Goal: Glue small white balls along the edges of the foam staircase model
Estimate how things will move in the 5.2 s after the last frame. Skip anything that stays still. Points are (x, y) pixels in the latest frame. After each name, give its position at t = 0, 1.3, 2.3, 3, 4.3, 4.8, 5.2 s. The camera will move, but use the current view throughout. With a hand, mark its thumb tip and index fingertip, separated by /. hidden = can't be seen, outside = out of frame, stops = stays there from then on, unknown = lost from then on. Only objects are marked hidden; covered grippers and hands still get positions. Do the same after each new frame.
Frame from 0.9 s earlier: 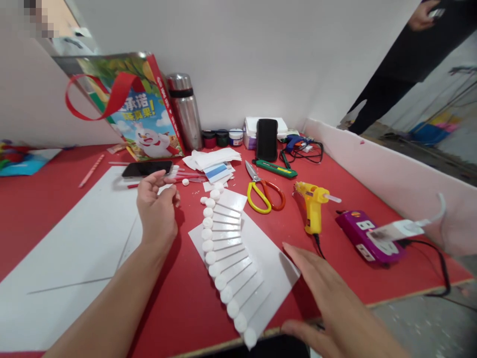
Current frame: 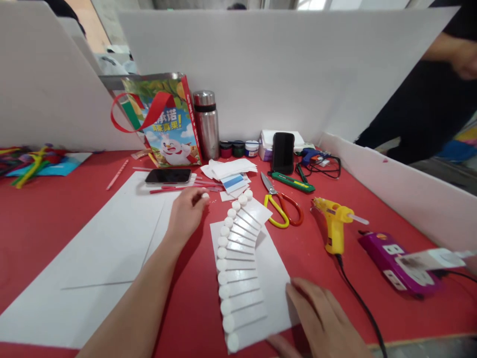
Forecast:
yellow hot glue gun: (334, 219) (333, 215) (304, 174) (281, 196) (278, 197) (273, 203) (272, 205)
white foam staircase model: (244, 266) (221, 234) stops
small white ball: (205, 196) (224, 199) (227, 198) (233, 206) (212, 190) (221, 195) (221, 194)
left hand: (210, 196)/(210, 194) (229, 206)/(224, 195) (229, 198)/(233, 193) (238, 211)/(236, 202) (214, 191)/(212, 185) (222, 196)/(222, 188) (222, 197)/(222, 188)
right hand: (274, 329)/(285, 286) (318, 225)/(333, 235) (295, 185)/(290, 175) (272, 206)/(263, 209) (271, 206)/(264, 211) (262, 216)/(260, 224) (260, 218)/(261, 227)

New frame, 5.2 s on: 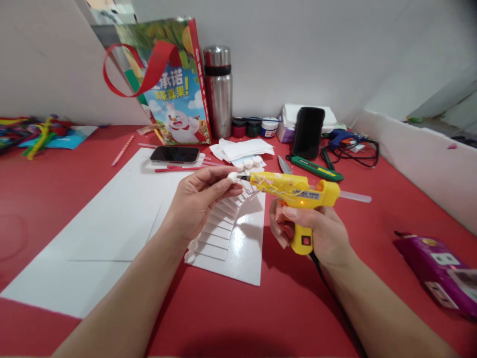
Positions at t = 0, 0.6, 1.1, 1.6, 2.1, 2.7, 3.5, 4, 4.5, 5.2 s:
yellow hot glue gun: (300, 194) (298, 194) (298, 194) (301, 193) (301, 193) (300, 194) (306, 186) (317, 180) stops
small white ball: (233, 177) (233, 177) (231, 177) (234, 179) (235, 178) (232, 175) (232, 175) (244, 185) (202, 261) (200, 260)
left hand: (235, 180)/(235, 170) (235, 180)/(235, 170) (234, 178)/(233, 169) (237, 180)/(233, 174) (235, 181)/(233, 174) (235, 178)/(231, 172) (235, 179)/(229, 172) (244, 196)/(248, 180) (196, 271)/(207, 253) (200, 266)/(202, 260)
right hand: (282, 210)/(282, 220) (281, 212)/(281, 222) (281, 211)/(282, 219) (282, 210)/(284, 220) (283, 212)/(287, 224) (283, 212)/(288, 224) (286, 200)/(287, 212) (299, 190)/(297, 203) (298, 191)/(296, 204) (298, 194)/(294, 205)

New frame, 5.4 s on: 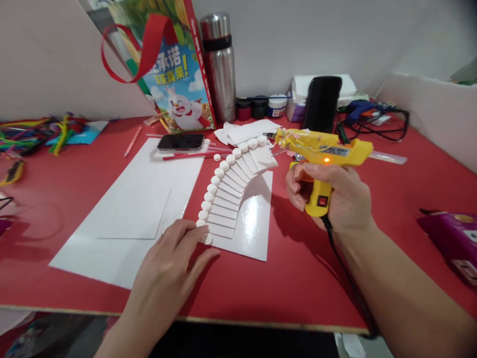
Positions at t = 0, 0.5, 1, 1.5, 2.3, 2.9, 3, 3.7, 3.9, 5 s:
left hand: (209, 247)/(209, 231) (201, 243)/(210, 235) (201, 242)/(206, 236) (193, 242)/(215, 231) (201, 239)/(211, 234) (202, 240)/(210, 230) (199, 239)/(207, 233) (193, 243)/(205, 242) (194, 243)/(205, 242) (198, 249)/(210, 234)

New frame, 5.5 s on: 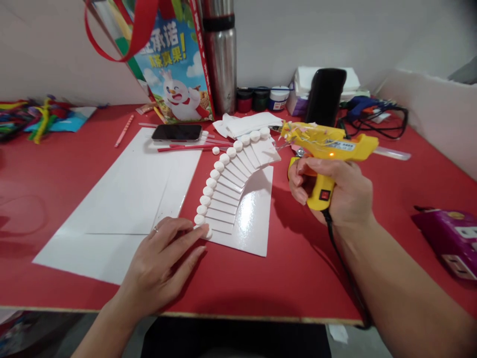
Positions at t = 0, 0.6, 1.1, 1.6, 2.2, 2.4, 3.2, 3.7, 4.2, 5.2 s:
yellow hot glue gun: (327, 147) (336, 144) (337, 144) (336, 144) (330, 150) (321, 155) (309, 165) (311, 162) (309, 163) (317, 157)
small white ball: (215, 150) (216, 149) (215, 150) (213, 152) (218, 150) (229, 160) (231, 158) (227, 160) (226, 161) (226, 156)
left hand: (195, 244)/(208, 226) (216, 151)/(220, 145) (218, 151)/(224, 151) (213, 156)/(219, 157) (224, 156)/(217, 143) (232, 169)/(234, 150) (234, 166)/(232, 155) (230, 169)/(233, 146) (228, 172)/(235, 146) (224, 158)/(228, 154)
right hand: (308, 163)/(303, 173) (316, 159)/(310, 169) (317, 159)/(310, 170) (316, 161)/(311, 171) (310, 165)/(300, 174) (299, 173)/(289, 177) (291, 186)/(292, 196) (290, 181)/(291, 189) (289, 179)/(289, 189) (294, 174)/(291, 183)

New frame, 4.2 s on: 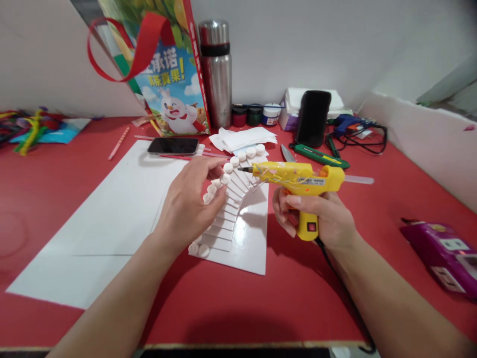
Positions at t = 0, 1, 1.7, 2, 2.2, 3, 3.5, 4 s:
yellow hot glue gun: (303, 182) (311, 177) (314, 174) (315, 174) (314, 174) (302, 185) stops
small white ball: (224, 179) (224, 175) (215, 170) (223, 174) (224, 174) (229, 177) stops
left hand: (225, 188)/(233, 164) (221, 175)/(226, 171) (217, 173)/(217, 155) (226, 178)/(224, 170) (224, 179)/(224, 168) (230, 180)/(229, 170) stops
right hand: (285, 197)/(285, 207) (290, 192)/(287, 201) (294, 188)/(291, 198) (296, 188)/(288, 192) (294, 190)/(286, 195) (286, 202)/(288, 216) (283, 204)/(287, 217) (282, 203)/(287, 218)

